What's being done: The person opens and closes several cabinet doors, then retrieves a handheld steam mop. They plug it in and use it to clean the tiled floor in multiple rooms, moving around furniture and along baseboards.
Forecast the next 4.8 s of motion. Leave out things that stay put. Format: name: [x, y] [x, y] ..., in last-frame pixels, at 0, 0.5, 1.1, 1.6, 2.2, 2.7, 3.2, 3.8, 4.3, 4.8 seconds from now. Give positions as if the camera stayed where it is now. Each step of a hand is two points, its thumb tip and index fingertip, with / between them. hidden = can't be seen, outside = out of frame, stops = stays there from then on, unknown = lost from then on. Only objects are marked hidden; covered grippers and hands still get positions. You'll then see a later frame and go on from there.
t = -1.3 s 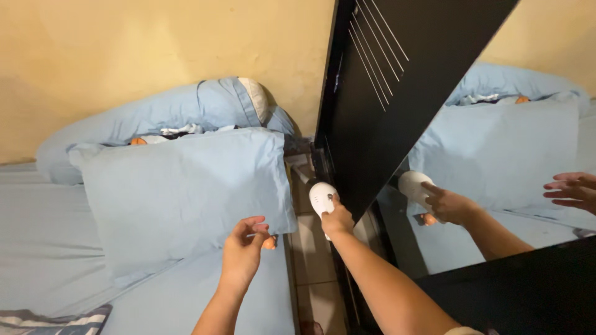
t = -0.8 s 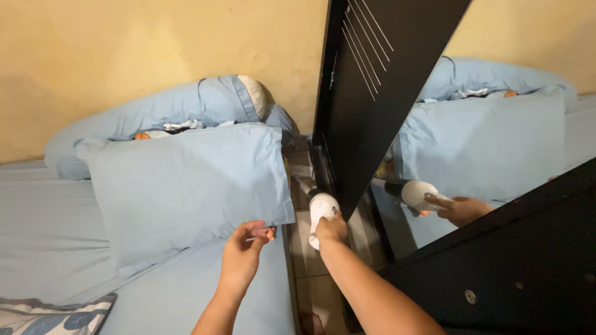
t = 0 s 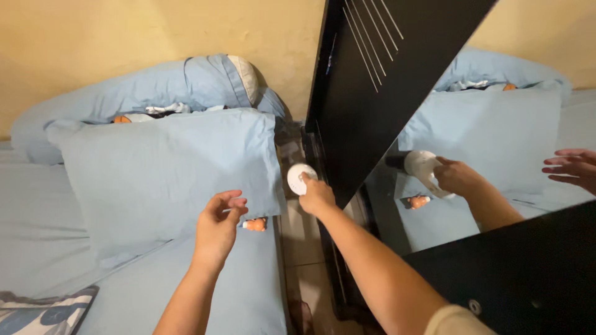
white stick vacuum cleaner: [300, 178] [313, 186] [325, 217] [367, 316] outside outside outside outside outside outside
left hand: [236, 208]/[239, 194] [232, 214]/[233, 200] [241, 276]/[241, 260] [269, 303]/[271, 283] outside outside outside outside outside outside
right hand: [306, 197]/[303, 173] [323, 205]/[323, 179] [335, 232]/[339, 206] outside/[383, 301] outside outside outside outside outside outside

